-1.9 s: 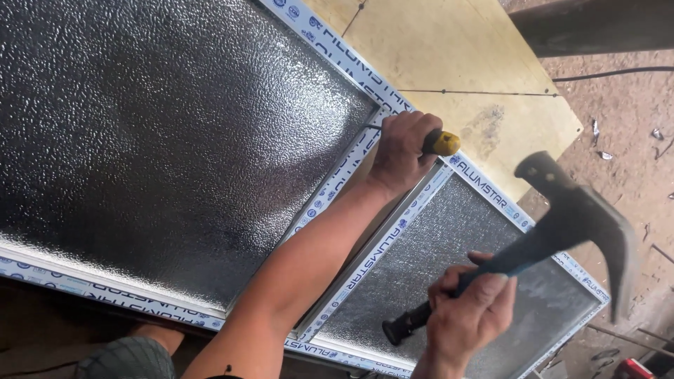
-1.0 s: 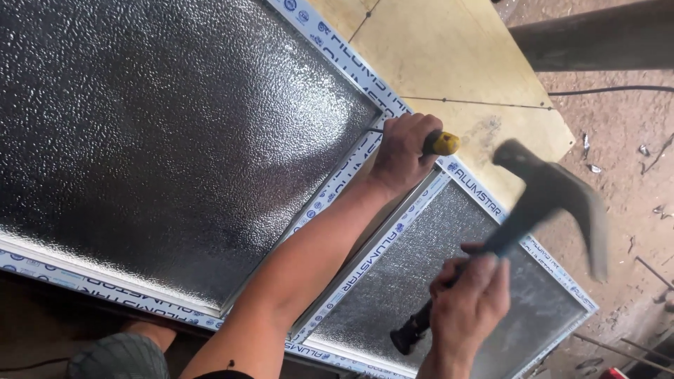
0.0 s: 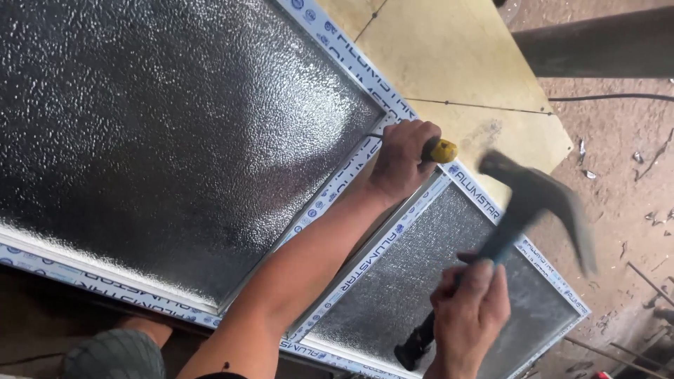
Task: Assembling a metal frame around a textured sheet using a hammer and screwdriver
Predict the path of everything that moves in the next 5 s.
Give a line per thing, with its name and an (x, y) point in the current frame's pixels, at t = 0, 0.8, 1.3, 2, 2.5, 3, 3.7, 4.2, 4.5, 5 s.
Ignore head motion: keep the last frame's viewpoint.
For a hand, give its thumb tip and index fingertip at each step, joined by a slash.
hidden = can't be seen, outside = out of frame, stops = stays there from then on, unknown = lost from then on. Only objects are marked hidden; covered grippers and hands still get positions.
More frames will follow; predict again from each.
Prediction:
claw hammer with blue-black handle: (505, 234) (506, 247) (513, 254) (504, 249) (503, 260) (460, 241) (455, 244) (474, 256) (452, 252) (456, 262)
screwdriver with yellow-black handle: (419, 145) (419, 149) (418, 153) (414, 157) (409, 158) (407, 159) (402, 166) (399, 170) (396, 171) (396, 175)
left hand: (444, 150)/(435, 147) (450, 153)/(434, 156) (448, 156)/(429, 160) (442, 162)/(430, 163) (439, 160)/(426, 162) (438, 163)/(423, 164) (431, 167)/(418, 172) (426, 172)/(413, 176) (423, 173)/(411, 178) (424, 179)/(412, 181)
right hand: (489, 261)/(459, 257) (488, 271)/(458, 267) (489, 281)/(461, 274) (484, 278)/(455, 273) (475, 284)/(453, 280) (447, 271)/(424, 274) (442, 268)/(421, 272) (460, 282)/(434, 284) (441, 279)/(418, 282) (445, 288)/(421, 286)

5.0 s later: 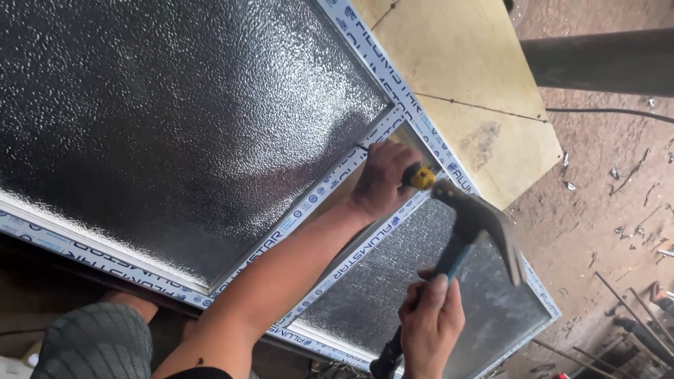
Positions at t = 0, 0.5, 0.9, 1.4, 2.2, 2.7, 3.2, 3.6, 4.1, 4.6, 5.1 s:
claw hammer with blue-black handle: (455, 253) (487, 291) (463, 277) (475, 289) (446, 272) (450, 279) (460, 299) (462, 304) (460, 304) (471, 322) (448, 297)
screwdriver with yellow-black handle: (402, 166) (390, 177) (391, 176) (387, 180) (383, 182) (381, 187) (378, 190) (376, 190) stops
left hand: (429, 172)/(418, 174) (410, 181)/(408, 179) (414, 185)/(410, 179) (411, 187)/(403, 184) (408, 190)/(399, 190) (406, 194)/(399, 194) (398, 195)/(393, 196) (399, 196)/(390, 197) (396, 196)/(389, 197) stops
right hand: (444, 277)/(419, 275) (461, 313)/(434, 302) (446, 304)/(422, 299) (457, 312)/(428, 302) (433, 296)/(411, 297) (434, 307)/(410, 304) (439, 321)/(414, 314) (442, 328)/(415, 315) (437, 326)/(413, 314) (449, 339)/(419, 323) (403, 317)/(402, 311)

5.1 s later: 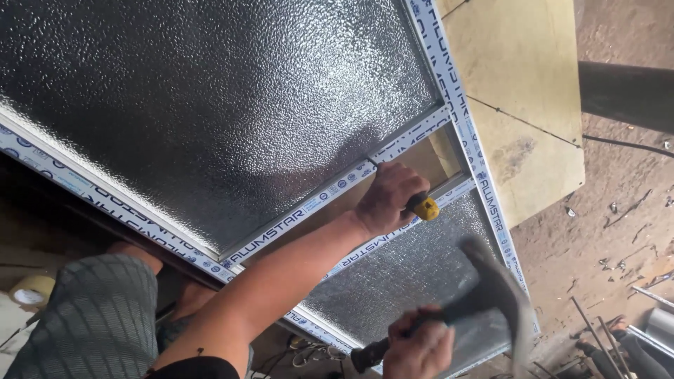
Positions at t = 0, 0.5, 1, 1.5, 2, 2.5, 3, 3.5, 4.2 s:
claw hammer with blue-black handle: (467, 305) (437, 286) (432, 285) (435, 287) (452, 311) (454, 330) (429, 295) (415, 293) (447, 342)
screwdriver with yellow-black handle: (408, 192) (406, 195) (399, 196) (396, 195) (392, 202) (394, 205) (389, 204) (383, 207) (380, 210)
left hand: (425, 200)/(425, 198) (419, 204)/(422, 199) (417, 204)/(416, 200) (414, 203)/(409, 204) (406, 212)/(408, 206) (409, 210)/(409, 209) (401, 214)/(405, 208) (402, 216)/(400, 211) (395, 219)/(393, 215)
right hand: (417, 317)/(418, 310) (414, 311)/(395, 307) (421, 304)/(400, 301) (424, 309)/(400, 305) (435, 325)/(409, 319) (414, 342)/(409, 331) (409, 316)/(392, 314) (401, 314)/(381, 313) (424, 356)/(400, 335)

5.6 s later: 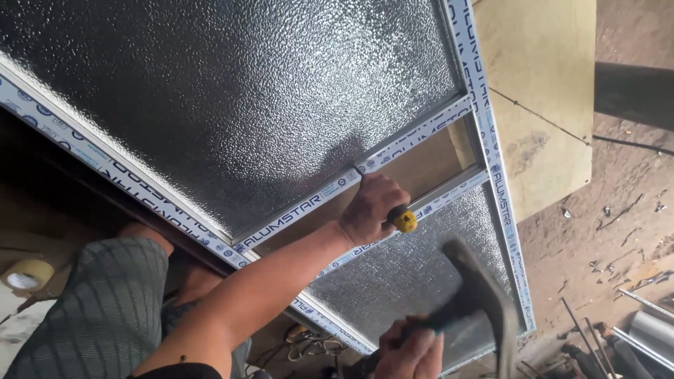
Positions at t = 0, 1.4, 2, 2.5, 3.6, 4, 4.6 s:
claw hammer with blue-black handle: (453, 311) (416, 299) (430, 346) (432, 357) (387, 306) (379, 307) (393, 342)
screwdriver with yellow-black handle: (389, 203) (379, 209) (372, 213) (367, 220) (358, 223) (353, 223) (350, 229)
left hand: (400, 213)/(405, 209) (396, 220)/(397, 218) (393, 224)/(386, 221) (386, 228)/(383, 224) (375, 229)/(372, 231) (370, 232)/(367, 231) (362, 237)/(364, 237)
right hand: (426, 327)/(405, 324) (402, 320)/(382, 315) (406, 356)/(380, 341) (413, 364)/(387, 346) (371, 324)/(352, 322) (362, 329)/(348, 323) (375, 356)/(360, 340)

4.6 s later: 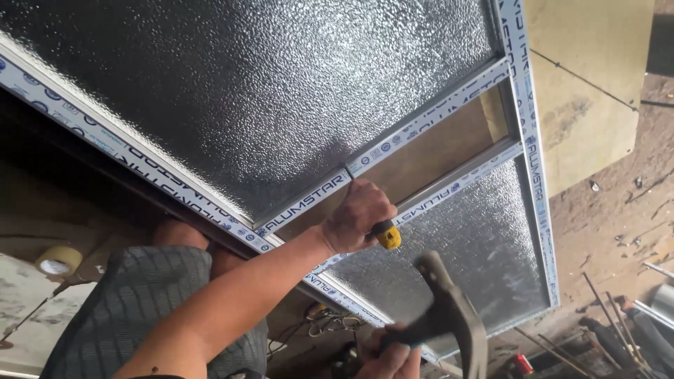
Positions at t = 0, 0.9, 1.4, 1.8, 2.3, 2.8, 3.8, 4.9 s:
claw hammer with blue-black handle: (423, 328) (405, 303) (401, 299) (415, 330) (434, 371) (423, 365) (390, 315) (392, 320)
screwdriver with yellow-black handle: (375, 215) (369, 215) (367, 213) (368, 215) (360, 223) (355, 223) (350, 228) (340, 228)
left hand: (389, 222)/(391, 222) (388, 221)/(384, 221) (384, 221)/(382, 223) (378, 227)/(383, 221) (380, 230)/(375, 230) (373, 233)/(371, 231) (369, 239)/(364, 233) (356, 241)/(356, 238)
right hand: (406, 342)/(389, 326) (383, 333)/(379, 324) (384, 326)/(370, 318) unknown

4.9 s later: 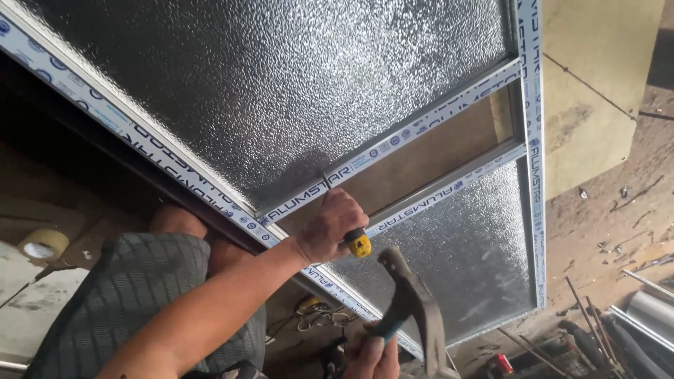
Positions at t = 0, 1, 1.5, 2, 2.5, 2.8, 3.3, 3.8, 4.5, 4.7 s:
claw hammer with blue-black handle: (396, 316) (395, 361) (394, 366) (379, 357) (354, 320) (378, 372) (358, 355) (391, 340) (378, 306) (394, 316)
screwdriver with yellow-black handle: (348, 222) (341, 231) (338, 232) (335, 236) (330, 233) (327, 239) (323, 242) (366, 224) (360, 217) (364, 214)
left hand: (362, 236)/(363, 232) (355, 243)/(354, 240) (354, 245)/(354, 238) (354, 249)/(348, 242) (349, 248)/(345, 243) (342, 251)/(345, 245) (342, 255)/(336, 249) (385, 238)/(380, 234) (379, 230)/(374, 226) (384, 226)/(377, 223)
right hand: (377, 335)/(359, 329) (371, 356)/(360, 351) (353, 342)/(349, 341) (358, 359)/(343, 353) (344, 346)/(335, 343) (347, 346)/(335, 349) (342, 361)/(340, 345) (375, 356)/(359, 338) (368, 334)/(356, 325) (380, 336)/(363, 325)

